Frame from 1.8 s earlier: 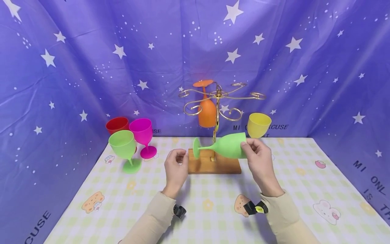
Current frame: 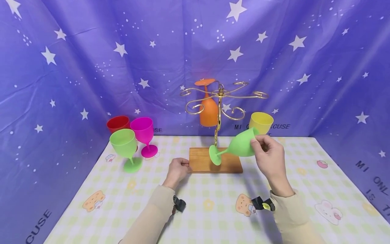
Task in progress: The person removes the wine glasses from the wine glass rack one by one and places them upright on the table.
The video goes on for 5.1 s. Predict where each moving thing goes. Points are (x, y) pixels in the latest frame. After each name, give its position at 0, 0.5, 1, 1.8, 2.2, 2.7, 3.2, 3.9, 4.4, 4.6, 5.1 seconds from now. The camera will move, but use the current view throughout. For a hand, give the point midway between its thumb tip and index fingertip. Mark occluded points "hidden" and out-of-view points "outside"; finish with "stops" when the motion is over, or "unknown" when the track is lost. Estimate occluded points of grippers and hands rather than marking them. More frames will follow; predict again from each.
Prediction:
green plastic wine glass: (239, 144) (249, 143) (263, 142) (278, 138) (278, 133) (279, 132) stops
right hand: (257, 140) (263, 137) (272, 136) (283, 132) (285, 127) (286, 125) (285, 126) (285, 126) (284, 121) (281, 122) (274, 127)

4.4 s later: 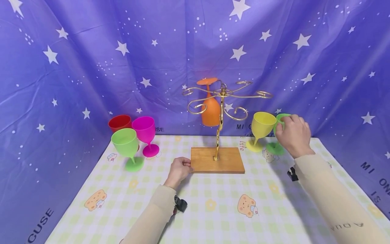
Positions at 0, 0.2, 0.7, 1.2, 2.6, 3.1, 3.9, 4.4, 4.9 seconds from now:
left hand: (197, 167) (197, 167) (197, 167) (197, 168) (197, 167) (197, 167) (196, 167) (197, 165) (194, 143)
right hand: (287, 121) (285, 122) (277, 127) (266, 137) (251, 153) (249, 157) (247, 163) stops

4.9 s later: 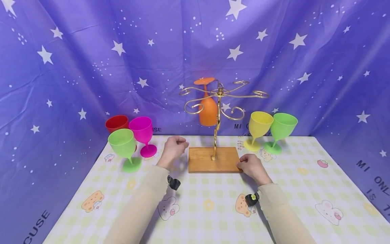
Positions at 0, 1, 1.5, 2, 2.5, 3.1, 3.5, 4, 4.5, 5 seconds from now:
orange plastic wine glass: (208, 106) (208, 106) (208, 106) (208, 106) (209, 106) (209, 106) (211, 105) (203, 106) (198, 106) (202, 102)
left hand: (192, 143) (193, 99) (195, 88) (201, 84) (203, 82) (203, 80) (203, 83) (195, 84) (192, 81) (195, 77)

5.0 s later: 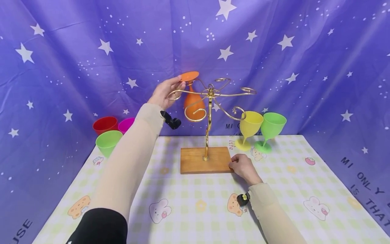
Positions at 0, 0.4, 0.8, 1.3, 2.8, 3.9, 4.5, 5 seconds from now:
orange plastic wine glass: (194, 102) (195, 102) (196, 101) (196, 101) (188, 105) (178, 117) (183, 128) (183, 141)
left hand: (186, 77) (187, 77) (190, 75) (190, 75) (176, 81) (161, 99) (162, 117) (161, 131)

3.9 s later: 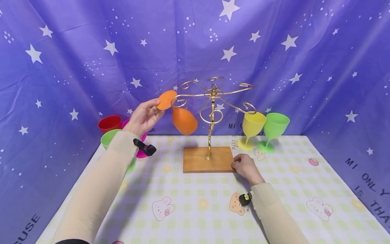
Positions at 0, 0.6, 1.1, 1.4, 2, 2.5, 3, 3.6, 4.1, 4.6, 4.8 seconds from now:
orange plastic wine glass: (181, 117) (186, 128) (186, 141) (188, 146) (194, 153) (198, 154) (201, 153) (205, 151) (209, 149) (214, 147) (217, 146)
left hand: (164, 99) (165, 118) (165, 131) (166, 136) (171, 142) (174, 144) (176, 145) (178, 147) (180, 148) (188, 160) (187, 162)
right hand: (239, 164) (239, 164) (239, 164) (239, 164) (237, 159) (231, 151) (224, 152) (229, 149) (233, 147) (239, 144) (241, 143)

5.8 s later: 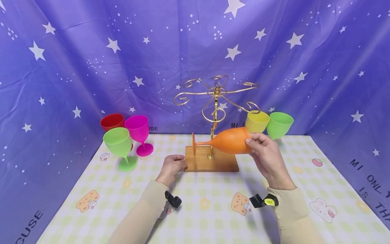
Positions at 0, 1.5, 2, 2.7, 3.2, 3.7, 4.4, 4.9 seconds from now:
orange plastic wine glass: (228, 142) (239, 142) (244, 141) (251, 140) (260, 138) (269, 138) (271, 142) hidden
right hand: (251, 139) (259, 137) (262, 136) (267, 134) (271, 134) (274, 133) (275, 135) unknown

